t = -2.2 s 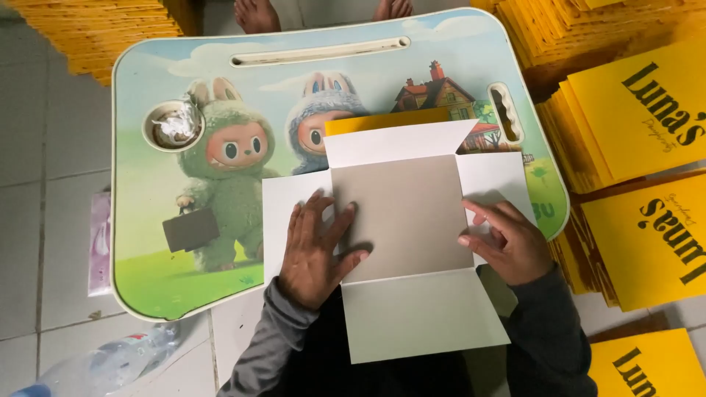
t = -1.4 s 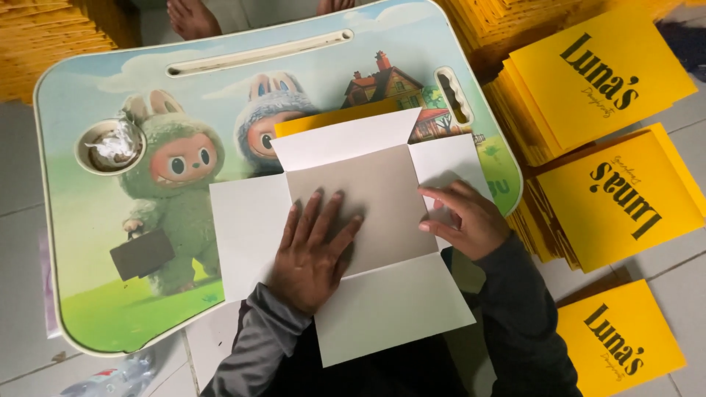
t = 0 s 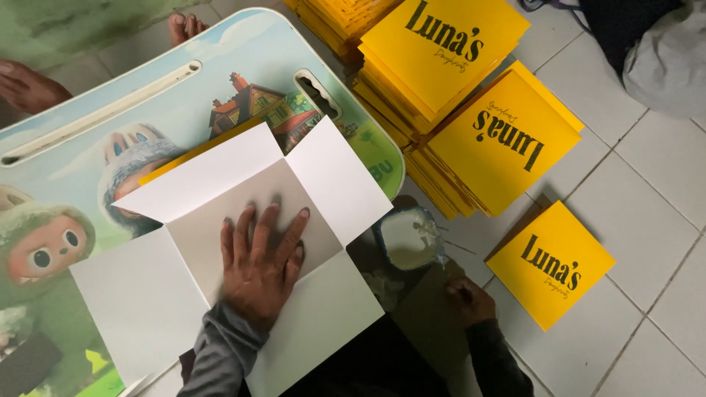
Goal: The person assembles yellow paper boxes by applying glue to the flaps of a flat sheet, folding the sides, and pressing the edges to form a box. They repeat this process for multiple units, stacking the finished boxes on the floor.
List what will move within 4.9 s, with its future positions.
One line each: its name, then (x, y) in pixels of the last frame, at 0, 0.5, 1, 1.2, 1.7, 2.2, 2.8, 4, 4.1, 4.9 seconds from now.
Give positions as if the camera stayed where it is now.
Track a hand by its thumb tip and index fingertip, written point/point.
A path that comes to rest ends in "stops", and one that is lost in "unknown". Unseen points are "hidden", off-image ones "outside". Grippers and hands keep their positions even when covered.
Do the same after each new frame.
thin glue applicator stick: (447, 270) (451, 255) (426, 237) (418, 236) (423, 238) (420, 259) (383, 233) (401, 225) (389, 232) (362, 159)
left hand: (298, 249)/(305, 213) (298, 247)/(304, 214) (304, 237)/(313, 207) (303, 237)/(313, 206) (302, 239)/(317, 207) (311, 244)/(320, 208) (310, 245)/(325, 210) stops
right hand: (452, 294)/(450, 291) (458, 280)/(449, 269) (430, 236)/(425, 230) (423, 234)/(419, 228) (432, 233)/(430, 231) (429, 256)/(424, 255) (400, 236)/(388, 236) (421, 235)/(409, 231) (407, 243)/(393, 238) (373, 157)/(363, 159)

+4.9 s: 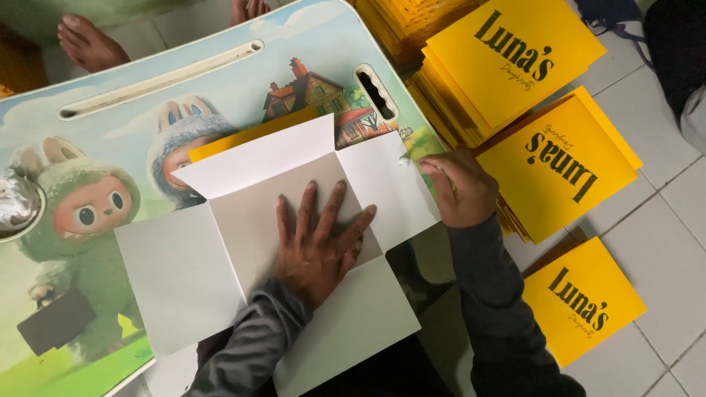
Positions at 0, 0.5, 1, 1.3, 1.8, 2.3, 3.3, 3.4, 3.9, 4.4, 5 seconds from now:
thin glue applicator stick: (419, 162) (440, 194) (427, 170) (408, 133) (395, 137) (412, 144) (457, 281) hidden hidden hidden (471, 302)
left hand: (354, 241)/(375, 208) (355, 240)/(376, 208) (354, 239)/(374, 207) (356, 243)/(375, 209) (356, 242)/(375, 208) (355, 242)/(374, 209) (360, 242)/(361, 199) (364, 244)/(351, 195) (284, 226)/(264, 179) (325, 233)/(318, 195) (348, 248)/(322, 194)
right hand: (432, 162)/(420, 162) (461, 198)/(447, 194) (437, 160)/(428, 169) (416, 129)/(410, 129) (406, 135)/(397, 137) (431, 144)/(420, 141) (459, 294)/(460, 273) (439, 259)/(437, 238) (380, 227)/(356, 204) (337, 207)/(319, 175) (474, 311)/(474, 301)

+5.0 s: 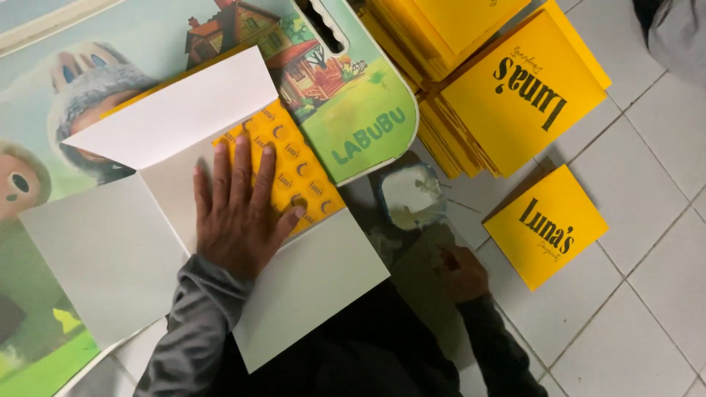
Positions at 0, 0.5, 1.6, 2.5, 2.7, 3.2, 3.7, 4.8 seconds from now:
yellow paper box sheet with white flaps: (240, 193) (243, 192) (242, 190) (246, 193) (244, 192) (235, 194) (254, 188) (248, 191)
thin glue applicator stick: (441, 251) (446, 245) (412, 200) (422, 223) (424, 190) (132, 164) (138, 155) (58, 188)
left hand: (302, 209)/(267, 149) (303, 208)/(269, 151) (301, 207)/(267, 149) (305, 209)/(264, 156) (287, 210)/(262, 165) (270, 222)/(251, 193) (281, 225)/(273, 186) (281, 221)/(262, 179)
right hand: (444, 259)/(444, 251) (454, 248)/(450, 242) (415, 204)/(414, 196) (432, 220)/(430, 217) (471, 178)/(462, 175) (140, 141)/(137, 140) (144, 125)/(147, 125) (66, 170)/(65, 171)

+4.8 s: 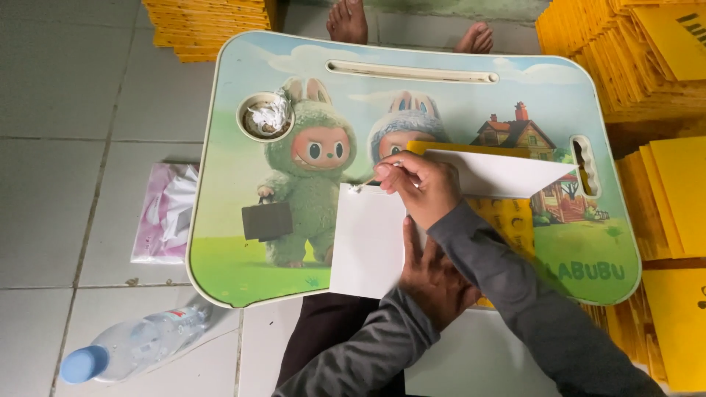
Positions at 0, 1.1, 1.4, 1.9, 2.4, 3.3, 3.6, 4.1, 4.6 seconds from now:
thin glue applicator stick: (372, 180) (367, 186) (352, 262) (341, 277) (351, 276) (423, 194) (372, 186) (464, 198) (490, 210)
left hand: (486, 285)/(484, 245) (476, 248)/(471, 229) (421, 244)/(435, 221) (486, 278)/(491, 242) (499, 263)/(497, 237) (484, 276)/(485, 249) (484, 290)/(490, 261) (487, 277)/(490, 248) (289, 214)/(328, 187)
right hand: (387, 173)/(382, 172) (373, 185)/(365, 181) (355, 249)/(351, 254) (351, 273)/(347, 281) (358, 268)/(358, 275) (438, 189)/(434, 182) (388, 182)/(378, 176) (501, 194)/(495, 188) (522, 197)/(514, 196)

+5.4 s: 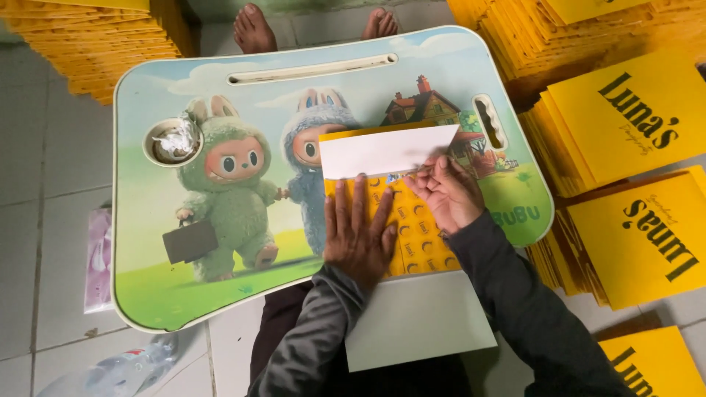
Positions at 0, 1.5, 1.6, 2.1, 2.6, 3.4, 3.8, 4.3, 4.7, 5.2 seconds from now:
yellow paper box sheet with white flaps: (395, 225) (389, 224) (390, 229) (396, 244) (391, 245) stops
thin glue applicator stick: (414, 171) (516, 304) (512, 316) (494, 193) (442, 132) (439, 119) (453, 165) (380, 128) (431, 120) (368, 129)
left hand: (393, 226)/(390, 188) (402, 224)/(391, 187) (401, 221)/(391, 189) (407, 229)/(402, 188) stops
right hand: (446, 163)/(430, 163) (524, 308)/(523, 307) (521, 313)/(521, 313) (520, 198)/(520, 192) (454, 128)/(452, 123) (443, 116)/(442, 110) (456, 157)/(456, 151) (391, 117)/(386, 116) (442, 114)/(437, 109) (379, 120)/(371, 117)

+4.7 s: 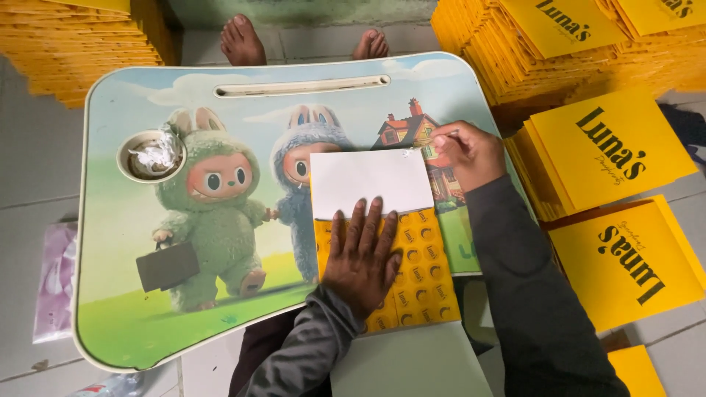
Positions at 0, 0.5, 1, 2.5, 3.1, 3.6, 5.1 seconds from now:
yellow paper box sheet with white flaps: (386, 271) (386, 270) (386, 273) (385, 272) (387, 274) (396, 281) (381, 230)
thin glue applicator stick: (426, 143) (364, 150) (341, 153) (331, 177) (446, 276) (465, 304) (458, 182)
left hand: (399, 256)/(395, 214) (399, 255)/(393, 213) (399, 258)/(394, 215) (400, 261)/(393, 226) (394, 221)/(392, 207) (423, 190)/(397, 208) (391, 254)/(403, 223)
right hand: (437, 139)/(432, 133) (375, 142)/(368, 138) (353, 148)/(344, 143) (344, 183)/(329, 180) (469, 255)/(460, 258) (479, 256)/(473, 272) (498, 175)/(483, 175)

